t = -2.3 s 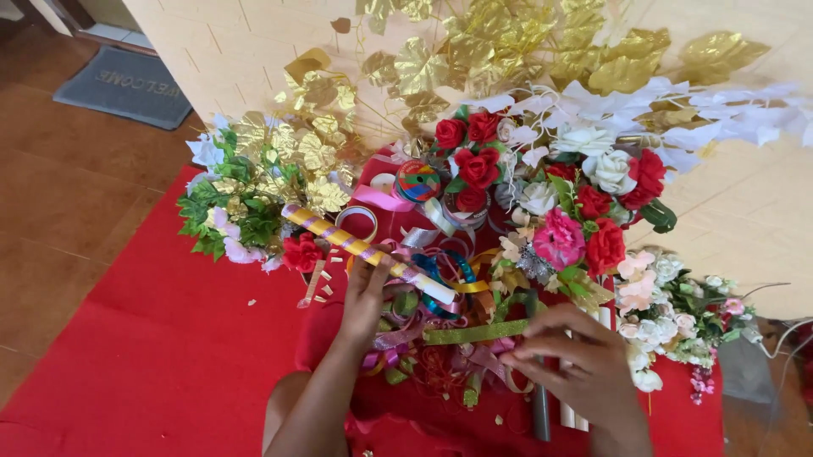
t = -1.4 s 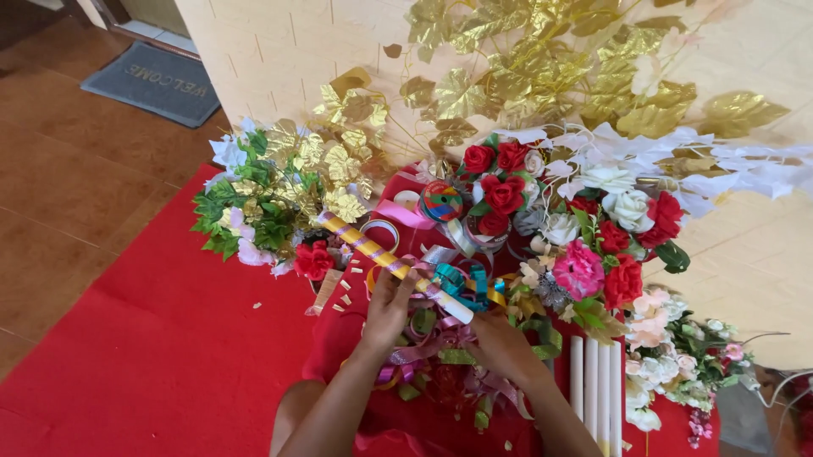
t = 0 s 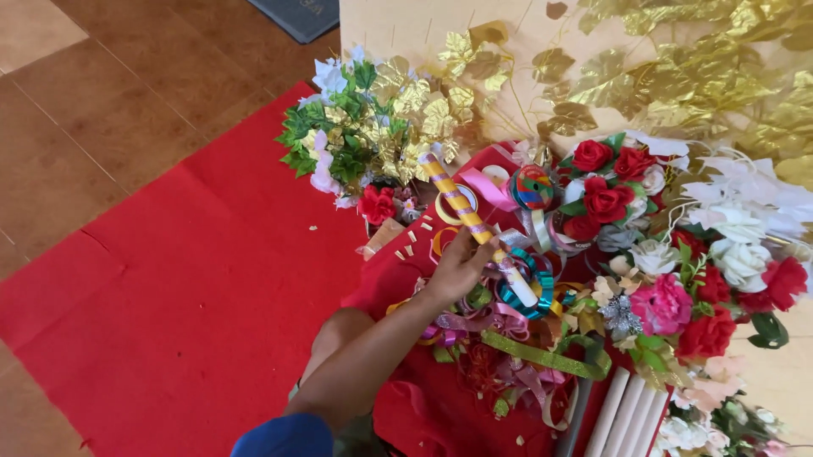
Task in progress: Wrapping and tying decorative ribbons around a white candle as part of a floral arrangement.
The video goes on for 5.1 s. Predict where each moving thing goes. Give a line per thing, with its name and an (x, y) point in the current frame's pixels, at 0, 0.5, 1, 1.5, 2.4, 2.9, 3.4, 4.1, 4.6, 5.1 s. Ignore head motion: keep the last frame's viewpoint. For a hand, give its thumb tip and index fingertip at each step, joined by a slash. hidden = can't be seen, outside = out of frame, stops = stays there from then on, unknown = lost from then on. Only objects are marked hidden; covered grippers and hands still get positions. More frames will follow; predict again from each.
white candle wrapped in yellow and purple ribbon: (479, 230) (478, 228) (476, 225) (477, 225) (470, 219) (518, 245) (575, 310) (525, 270) (538, 296) (538, 299)
thin pink ribbon: hidden hidden hidden hidden hidden (653, 330) (638, 330) (656, 356) (572, 348) (585, 339)
left hand: (495, 236)/(494, 231) (495, 237)/(495, 231) (494, 237)/(493, 229) (499, 237)/(503, 232) (490, 230)/(494, 224) (531, 254)/(539, 256) (592, 353)/(596, 340) (549, 301)/(537, 299) (560, 326)/(540, 322) (559, 331)/(543, 329)
right hand: (685, 373)/(686, 363) (707, 411)/(719, 400) unknown

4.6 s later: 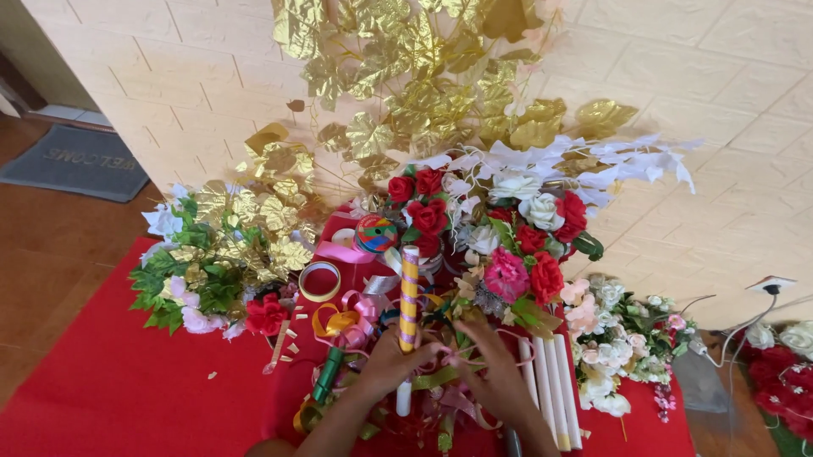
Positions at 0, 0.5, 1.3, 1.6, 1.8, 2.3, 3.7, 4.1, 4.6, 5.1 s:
white candle wrapped in yellow and purple ribbon: (408, 330) (409, 332) (376, 312) (371, 309) (363, 306) (403, 329) (391, 320) (392, 313) (430, 338) (422, 358)
thin pink ribbon: (455, 358) (462, 343) (504, 326) (513, 325) (515, 324) (458, 363) (472, 359) (476, 354) (484, 388) (485, 394)
left hand: (437, 346)/(421, 351) (438, 350)/(427, 356) (409, 327)/(398, 325) (404, 325)/(390, 325) (399, 321)/(380, 323) (433, 348)/(422, 345) (393, 313)/(409, 307) (391, 313)/(409, 301) (440, 366)/(434, 347) (432, 369)/(436, 351)
right hand: (463, 349)/(470, 317) (482, 346)/(473, 334) (594, 322)/(574, 324) (615, 326)/(598, 324) (620, 328)/(604, 326) (482, 356)/(486, 311) (425, 372)/(418, 360) (447, 361)/(435, 354) (494, 355)/(479, 367) (488, 359)/(473, 369)

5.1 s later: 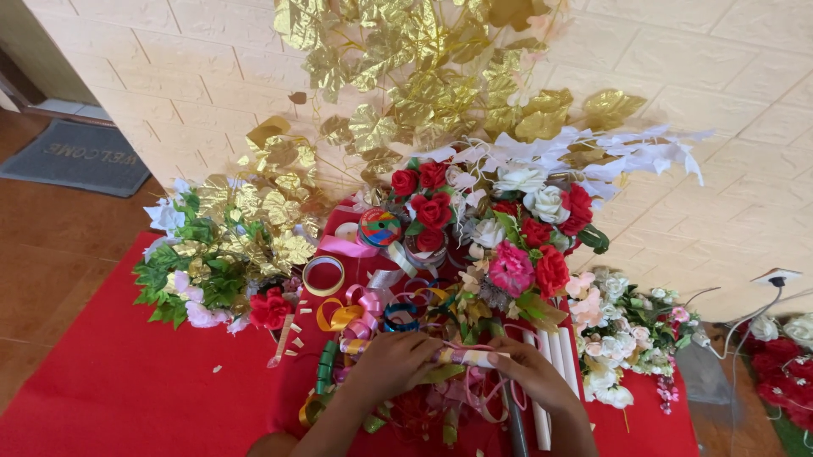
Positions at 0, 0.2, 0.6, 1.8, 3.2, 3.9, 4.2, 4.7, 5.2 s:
white candle wrapped in yellow and purple ribbon: (426, 352) (422, 345) (404, 337) (425, 352) (424, 353) (411, 363) stops
thin pink ribbon: (489, 387) (494, 377) (471, 350) (482, 343) (484, 358) (473, 338) (468, 345) (461, 346) (461, 348)
left hand: (436, 362)/(440, 344) (430, 355)/(435, 334) (414, 318)/(417, 314) (449, 354)/(447, 348) (441, 360)/(442, 342) (435, 367)/(431, 355) (438, 376)/(437, 358) (438, 379)/(440, 362) (439, 380)/(442, 365)
right hand: (492, 352)/(477, 362) (515, 330)/(488, 340) (493, 337)/(475, 325) (461, 350)/(459, 336) (496, 342)/(501, 330) (449, 362)/(451, 345) (445, 376)/(447, 349) (445, 376)/(446, 358) (448, 379)/(444, 362)

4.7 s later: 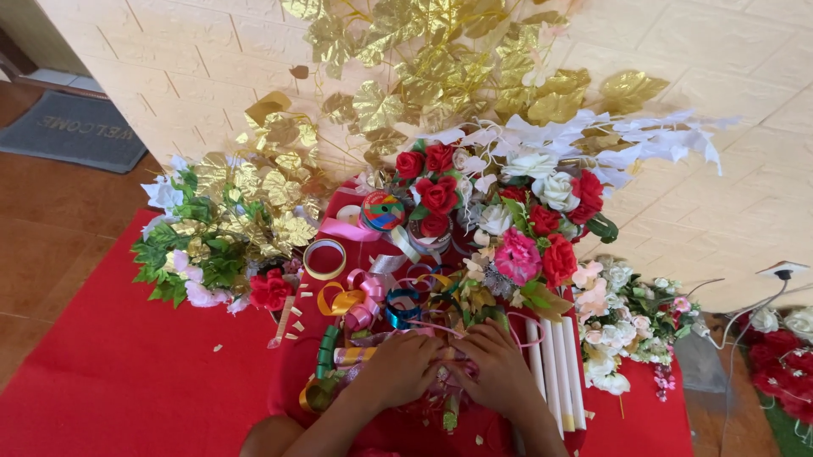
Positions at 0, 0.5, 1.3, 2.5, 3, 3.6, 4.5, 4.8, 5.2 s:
white candle wrapped in yellow and purple ribbon: (414, 354) (417, 354) (461, 313) (467, 350) (424, 419) (408, 432) (430, 377) (435, 398) (434, 408)
thin pink ribbon: (464, 334) (464, 336) (484, 352) (474, 357) (473, 377) (465, 385) (466, 388) (459, 397) (463, 405)
left hand: (439, 366)/(442, 349) (440, 367)/(444, 352) (473, 361)/(462, 328) (425, 344)/(429, 336) (474, 354)/(477, 349) (459, 350)/(460, 349) (460, 438)/(466, 434) (463, 386)/(466, 377) (463, 382)/(457, 379)
right hand: (447, 363)/(448, 346) (450, 366)/(446, 349) (500, 346)/(501, 322) (511, 376)/(507, 352) (465, 433)/(458, 418) (469, 454)/(467, 429) (471, 401)/(471, 381) (457, 422)/(460, 399) (463, 431)/(470, 406)

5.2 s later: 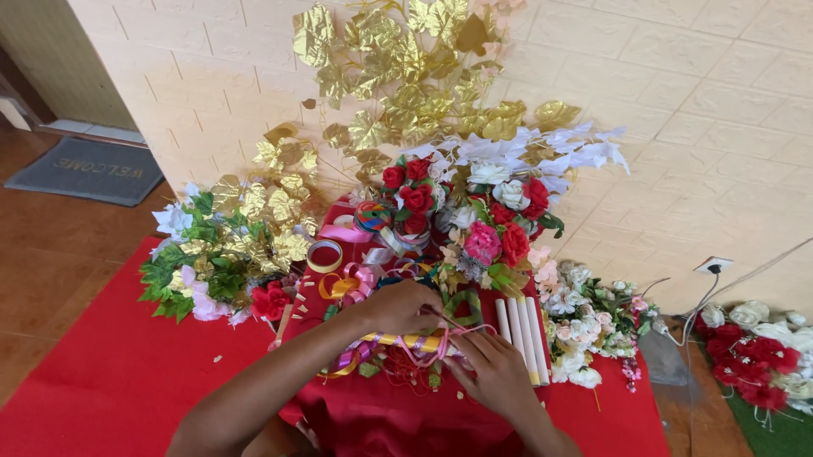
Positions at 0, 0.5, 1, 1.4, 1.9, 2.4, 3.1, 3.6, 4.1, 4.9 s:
white candle wrapped in yellow and purple ribbon: (420, 343) (419, 342) (421, 332) (425, 326) (435, 318) (436, 320) (430, 320) (418, 323) stops
thin pink ribbon: (443, 340) (444, 335) (442, 340) (443, 338) (456, 330) (436, 308) (462, 340) (427, 341) (430, 344) (442, 339)
left hand: (443, 322)/(438, 324) (440, 323)/(437, 320) (444, 335)/(449, 326) (447, 338)/(449, 327) (422, 330)/(454, 316) (366, 289)/(401, 269) (450, 340)/(462, 324) (445, 331)/(456, 326) (440, 333)/(450, 328) (437, 333)/(443, 313)
right hand: (445, 361)/(448, 337) (448, 358)/(447, 331) (450, 351)/(449, 323) (450, 348)/(448, 320) (466, 341)/(465, 313) (479, 345)/(478, 319) (468, 343)/(467, 319) (454, 347)/(453, 322) (454, 352)/(452, 325) (438, 351)/(433, 331)

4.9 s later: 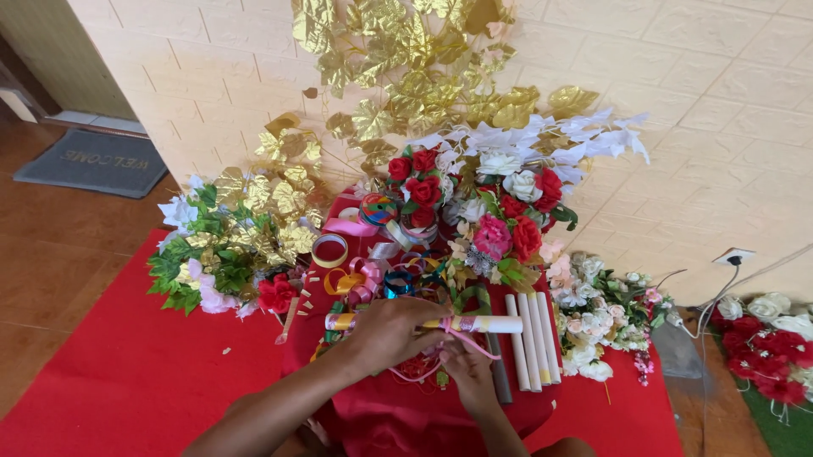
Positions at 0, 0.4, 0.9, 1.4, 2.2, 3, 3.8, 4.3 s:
white candle wrapped in yellow and purple ribbon: (423, 324) (417, 316) (419, 310) (424, 312) (417, 310) (421, 328) (427, 298) (402, 290)
thin pink ribbon: (451, 340) (446, 334) (447, 331) (448, 331) (445, 339) (451, 341) (450, 334) (430, 320)
left hand: (446, 336)/(452, 314) (444, 328)/(446, 303) (441, 325)/(445, 304) (445, 328)/(451, 303) (440, 324)/(443, 307) (435, 346)/(444, 328) (444, 315)/(450, 292) (421, 302)/(418, 274)
right hand: (447, 351)/(442, 330) (454, 351)/(446, 330) (453, 349)/(445, 327) (456, 356)/(446, 336) (465, 339)/(458, 328) (462, 305)/(482, 300) (455, 284)/(471, 292) (434, 310)/(435, 319)

